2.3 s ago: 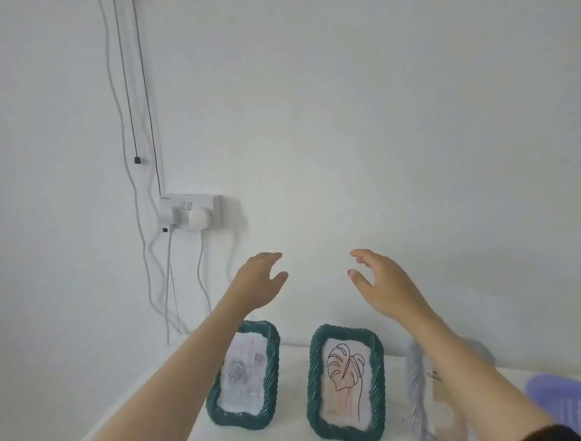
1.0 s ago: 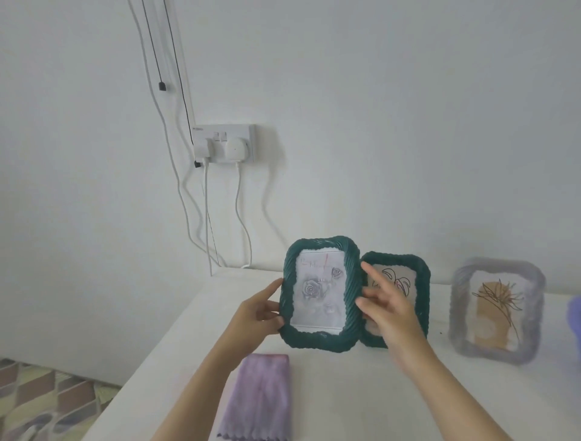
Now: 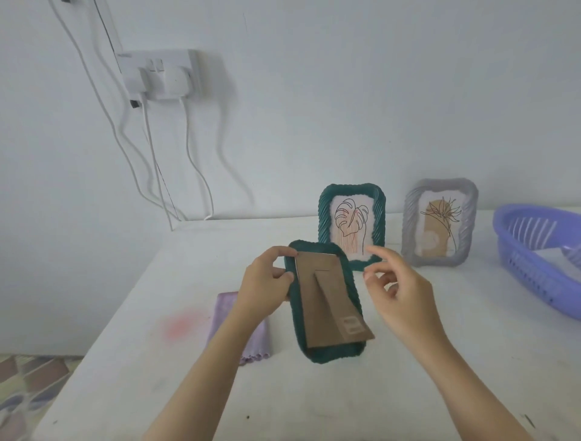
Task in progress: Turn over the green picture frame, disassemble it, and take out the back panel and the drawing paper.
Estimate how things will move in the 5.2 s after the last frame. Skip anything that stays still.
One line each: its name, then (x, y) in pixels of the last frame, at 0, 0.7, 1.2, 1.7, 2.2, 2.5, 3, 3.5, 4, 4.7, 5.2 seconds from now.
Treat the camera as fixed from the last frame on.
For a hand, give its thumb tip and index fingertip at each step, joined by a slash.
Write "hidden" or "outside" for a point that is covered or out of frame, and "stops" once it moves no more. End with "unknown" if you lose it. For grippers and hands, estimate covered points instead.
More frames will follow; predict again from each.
green picture frame: (325, 302) (351, 329) stops
brown cardboard back panel: (329, 299) (347, 326) stops
left hand: (283, 275)/(296, 256) (340, 323)/(314, 275) (345, 348)/(319, 288) (345, 357)/(317, 289) (344, 357)/(320, 283) (345, 360)/(319, 281) (344, 354)/(322, 302) (332, 387)/(326, 364) (329, 387)/(327, 363) (328, 384)/(327, 372) (327, 382)/(330, 380)
right hand: (365, 272)/(363, 246) (379, 308)/(385, 279) (356, 342)/(373, 280) (354, 345)/(363, 282) (352, 348)/(361, 283) (351, 348)/(356, 280) (360, 350)/(364, 296) (378, 391)/(381, 371) (379, 388)/(381, 366) (381, 389)/(379, 369) (380, 388)/(377, 371)

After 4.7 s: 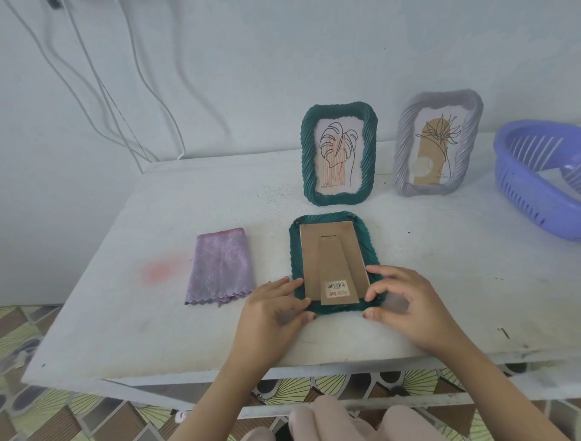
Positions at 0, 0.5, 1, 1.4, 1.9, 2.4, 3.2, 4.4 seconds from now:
brown cardboard back panel: (333, 261) (334, 261) (333, 261) (334, 261) (335, 260) (334, 258) (336, 252) (246, 203)
left hand: (312, 313)/(312, 303) (312, 312)/(315, 310) (311, 313)/(317, 303) (312, 314)/(316, 303) (319, 285)/(308, 261) (333, 293)/(313, 239) (333, 292)/(324, 240) (233, 211)/(231, 198)
right hand: (365, 315)/(363, 297) (363, 314)/(361, 299) (364, 315)/(363, 302) (361, 316)/(365, 305) (366, 282)/(359, 259) (367, 256)/(363, 237) (364, 262)/(359, 244) (363, 265)/(356, 252)

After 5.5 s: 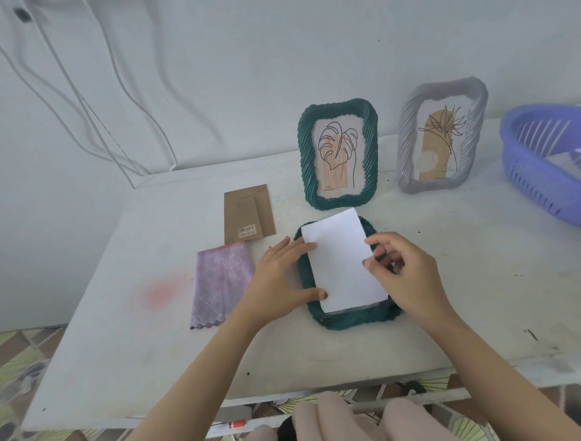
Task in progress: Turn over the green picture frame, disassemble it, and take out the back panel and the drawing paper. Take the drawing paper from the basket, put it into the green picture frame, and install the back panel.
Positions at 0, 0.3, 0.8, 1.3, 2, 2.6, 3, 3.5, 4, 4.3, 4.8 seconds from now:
drawing paper with flower sketch: (344, 260) (348, 258) (347, 256) (407, 219) (519, 229) (540, 226) (537, 233) stops
purple plastic basket: (546, 163) (546, 163) (546, 163) (546, 163) outside outside outside outside outside (558, 196) (558, 196)
drawing paper with gray cat sketch: hidden hidden hidden outside outside outside outside outside outside outside (524, 203)
left hand: (326, 289)/(317, 240) (327, 286)/(316, 240) (324, 279)/(326, 246) (378, 233)/(382, 209) (504, 238)/(499, 219) (538, 234)/(526, 214) (579, 183)/(562, 161) outside outside outside (487, 186)/(505, 174)
right hand: (366, 260)/(364, 244) (370, 259)/(370, 239) (384, 258)/(368, 249) (471, 216)/(461, 198) outside outside outside outside outside outside (567, 197)/(561, 178)

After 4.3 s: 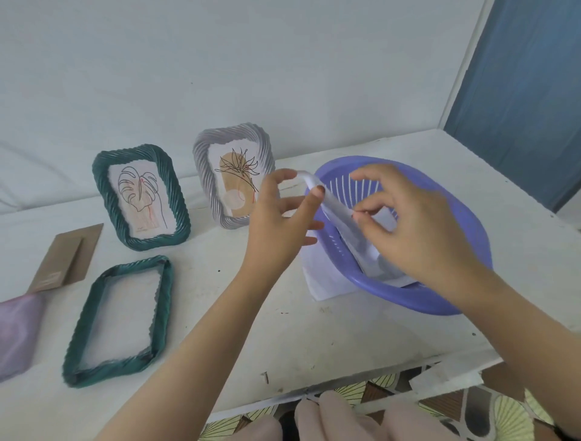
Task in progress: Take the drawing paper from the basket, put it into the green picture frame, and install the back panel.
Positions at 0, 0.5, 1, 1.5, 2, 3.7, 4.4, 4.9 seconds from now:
brown cardboard back panel: (67, 258) (67, 258) (67, 258) (67, 258) (67, 258) (70, 253) (57, 259) (115, 305)
drawing paper with gray cat sketch: (350, 223) (237, 252) (132, 312) (124, 318) (122, 318) (116, 316) stops
left hand: (320, 187)/(301, 173) (201, 238)/(203, 229) (99, 291)/(102, 283) (98, 312)/(102, 294) (95, 315)/(99, 295) (51, 264)/(27, 252) (29, 286)/(29, 255) (73, 319)/(75, 296)
right hand: (357, 211)/(352, 180) (250, 250)/(246, 232) (160, 298)/(157, 282) (140, 310)/(141, 285) (139, 304)/(141, 279) (139, 304)/(144, 280) (144, 290)/(143, 270) (134, 287)/(141, 256)

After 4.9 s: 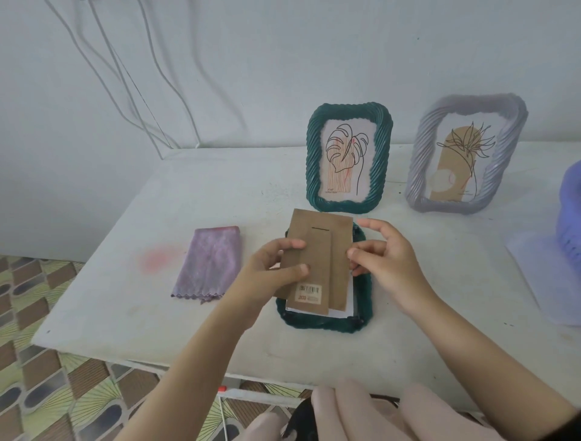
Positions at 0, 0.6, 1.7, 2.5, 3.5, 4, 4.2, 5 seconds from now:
green picture frame: (324, 277) (324, 277) (324, 277) (324, 277) (332, 276) stops
brown cardboard back panel: (317, 261) (325, 270) (324, 273) (326, 275) (331, 276) stops
left hand: (304, 267)/(305, 245) (298, 261)/(298, 233) (294, 265)/(292, 254) (296, 271)/(291, 263) (306, 273)/(294, 251) (311, 284)/(298, 251) (317, 288)/(297, 250) (306, 298)/(299, 248)
right hand: (348, 250)/(356, 220) (358, 257)/(357, 224) (355, 256)/(352, 232) (363, 267)/(360, 250) (359, 266)/(361, 238) (358, 267)/(354, 236) (358, 262)/(355, 232) (358, 274)/(355, 235)

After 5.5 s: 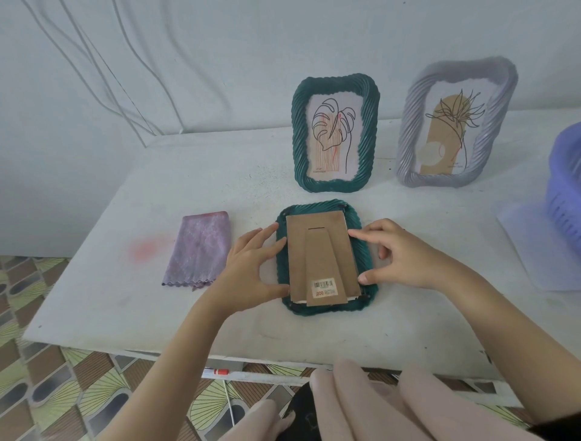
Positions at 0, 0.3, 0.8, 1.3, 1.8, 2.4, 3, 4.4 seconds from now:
left hand: (295, 290)/(289, 232) (293, 274)/(288, 232) (307, 282)/(289, 229) (289, 237)/(287, 229) (294, 229)/(289, 200) (294, 228)/(290, 201) (294, 230)/(295, 205) (303, 302)/(304, 265)
right hand: (355, 278)/(344, 226) (354, 268)/(345, 226) (351, 275)/(345, 222) (348, 225)/(351, 209) (343, 223)/(341, 194) (343, 223)/(340, 196) (344, 223)/(337, 204) (358, 296)/(345, 270)

